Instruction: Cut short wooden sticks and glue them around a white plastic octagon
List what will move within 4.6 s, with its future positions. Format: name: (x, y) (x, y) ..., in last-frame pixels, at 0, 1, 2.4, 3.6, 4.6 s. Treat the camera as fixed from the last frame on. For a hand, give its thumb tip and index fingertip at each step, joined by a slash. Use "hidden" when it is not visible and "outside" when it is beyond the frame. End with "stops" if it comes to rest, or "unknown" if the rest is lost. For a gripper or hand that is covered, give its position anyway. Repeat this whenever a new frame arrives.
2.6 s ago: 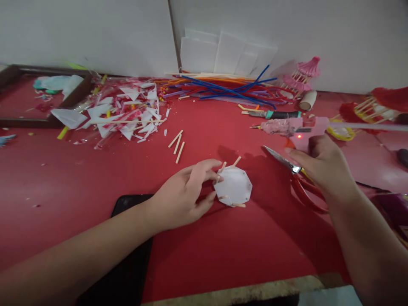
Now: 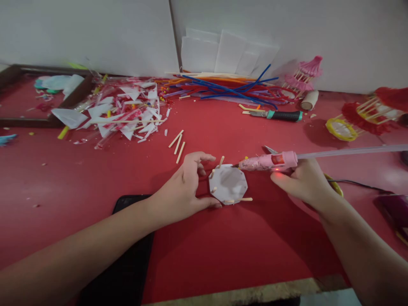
white plastic octagon: (228, 184) (229, 185) (227, 183) (222, 178) (222, 178)
pink hot glue gun: (274, 162) (276, 162) (282, 162) (286, 159) (282, 163)
left hand: (221, 205)/(212, 163) (221, 201)/(217, 164) (221, 199)/(216, 164) (221, 199)/(209, 159) (219, 196)/(212, 161)
right hand: (277, 175)/(259, 168) (281, 171)/(282, 172) (286, 173)/(268, 168) (288, 173)/(275, 170) (286, 176)/(273, 172)

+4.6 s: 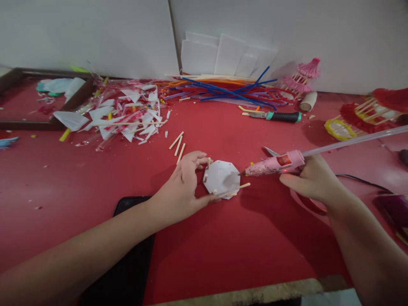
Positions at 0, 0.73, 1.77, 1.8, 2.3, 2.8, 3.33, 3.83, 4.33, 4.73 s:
white plastic octagon: (222, 179) (222, 179) (227, 195) (227, 195) (227, 195) (227, 195) (229, 197) (224, 203) stops
pink hot glue gun: (281, 164) (282, 163) (278, 135) (276, 136) (275, 141) stops
short wooden stick: (182, 152) (182, 152) (182, 152) (182, 152) (188, 153) (222, 173) (275, 146) (242, 164) (237, 176) (236, 176)
left hand: (220, 197)/(212, 163) (219, 197)/(211, 165) (213, 204)/(210, 168) (209, 189)/(206, 166) (181, 160)/(176, 161) (212, 173)/(210, 177) (217, 191)/(214, 188) (216, 180)/(218, 183) unknown
right hand: (286, 176)/(273, 173) (286, 176)/(270, 168) (283, 149)/(282, 141) (283, 149)/(282, 141) (288, 149)/(284, 137) (244, 177)/(227, 173) (266, 151)/(264, 153) (243, 170)/(242, 154) (239, 178)/(238, 169) (238, 178)/(236, 171)

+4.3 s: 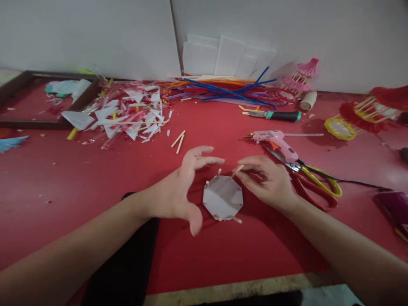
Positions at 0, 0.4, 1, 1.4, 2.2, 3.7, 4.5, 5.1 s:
short wooden stick: (180, 144) (180, 144) (180, 144) (180, 144) (180, 144) (180, 135) (199, 152) (233, 167)
short wooden stick: (178, 139) (178, 139) (178, 139) (178, 139) (178, 139) hidden (197, 152) (229, 171)
right hand: (238, 174)/(237, 165) (238, 174)/(235, 168) (237, 176)/(234, 171) (237, 177)/(233, 174) (235, 177)/(233, 178) (238, 178)/(233, 171) (247, 159)/(239, 163) (232, 175)/(230, 169)

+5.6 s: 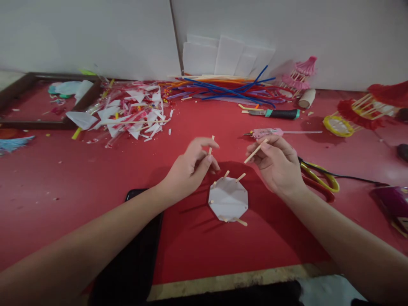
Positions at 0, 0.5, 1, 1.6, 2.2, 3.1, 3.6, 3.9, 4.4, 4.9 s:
white plastic octagon: (228, 199) (229, 205) (230, 188) (231, 187) (231, 187) (230, 188) (230, 187) (229, 189) (225, 201) (225, 201)
short wooden stick: (240, 178) (239, 182) (227, 165) (227, 165) (227, 165) (227, 165) (227, 165) (225, 167) (217, 179) (217, 179)
short wooden stick: (255, 152) (252, 154) (245, 161) (242, 163) (241, 164) (240, 164) (240, 165) (238, 167) (231, 176) (231, 176)
short wooden stick: (211, 146) (220, 157) (212, 149) (209, 145) (210, 147) (210, 148) (211, 148) (204, 138) (214, 143) (221, 153)
left hand: (211, 159)/(217, 154) (226, 187)/(233, 184) (221, 180)/(222, 175) (221, 185)/(222, 168) (222, 186)/(223, 170) (222, 186)/(224, 170) (222, 186)/(223, 170) (206, 178)/(222, 163) (211, 167)/(222, 174) (219, 169)/(227, 182)
right hand: (260, 145)/(262, 145) (256, 143)/(253, 144) (245, 163)/(246, 159) (243, 167)/(241, 165) (242, 168)/(240, 166) (240, 168)/(239, 168) (240, 168)/(239, 168) (240, 173)/(237, 165) (243, 165)/(236, 154) (244, 168)/(227, 153)

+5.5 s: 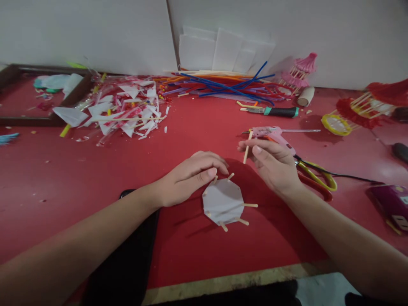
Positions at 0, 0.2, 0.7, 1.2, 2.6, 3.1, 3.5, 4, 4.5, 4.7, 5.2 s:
white plastic octagon: (223, 201) (223, 203) (221, 191) (221, 191) (221, 191) (221, 191) (221, 193) (220, 192) (220, 191) (222, 185) (223, 191)
short wooden stick: (215, 178) (216, 180) (212, 169) (212, 169) (213, 170) (212, 171) (212, 171) (211, 171) (212, 171) (209, 169) (207, 180)
short wooden stick: (230, 176) (230, 178) (226, 167) (226, 167) (226, 167) (226, 168) (226, 168) (225, 167) (225, 167) (221, 162) (216, 169)
short wooden stick: (247, 147) (248, 160) (246, 164) (242, 171) (239, 175) (238, 176) (238, 176) (238, 175) (239, 175) (235, 164) (230, 167)
left hand: (221, 173)/(228, 180) (220, 186)/(223, 182) (218, 173)/(218, 173) (218, 174)/(218, 172) (216, 180)/(220, 166) (213, 180)/(221, 171) (214, 180)/(220, 172) (215, 179)/(220, 173) (217, 177)/(219, 170) (215, 177)/(218, 168) (205, 177)/(217, 171)
right hand: (252, 151)/(245, 145) (248, 163)/(250, 147) (244, 167)/(246, 163) (239, 174)/(240, 173) (237, 176)/(237, 178) (237, 175)/(238, 178) (237, 176)/(237, 177) (252, 174)/(243, 155) (241, 196)/(240, 193) (241, 181)/(240, 182) (247, 171)/(237, 174)

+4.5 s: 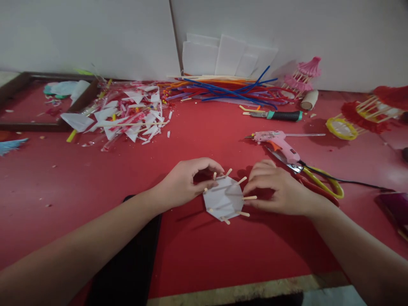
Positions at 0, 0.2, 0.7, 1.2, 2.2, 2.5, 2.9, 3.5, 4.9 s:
white plastic octagon: (223, 197) (225, 191) (226, 197) (229, 204) (229, 206) (229, 206) (230, 207) (229, 207) (228, 195)
short wooden stick: (215, 176) (212, 174) (210, 186) (211, 196) (211, 199) (211, 199) (212, 199) (211, 200) hidden
short wooden stick: (228, 173) (224, 167) (219, 174) (220, 181) (219, 185) (219, 185) (219, 185) (219, 185) (216, 178)
short wooden stick: (242, 180) (238, 169) (234, 172) (235, 178) (235, 181) (234, 182) (235, 181) (234, 182) (229, 171)
left hand: (220, 183)/(222, 176) (218, 182)/(221, 174) (209, 183)/(220, 176) (218, 185)/(225, 174) (218, 191)/(222, 183) (218, 190)/(221, 184) (218, 190)/(221, 184) (219, 191)/(222, 184) (217, 184)/(217, 181)
right hand: (244, 203)/(244, 199) (245, 187)/(244, 187) (251, 177)/(240, 180) (236, 178)/(229, 178) (232, 182)/(230, 185) (232, 183)/(230, 186) (233, 183)/(230, 186) (233, 184)/(229, 187) (248, 189)/(252, 193)

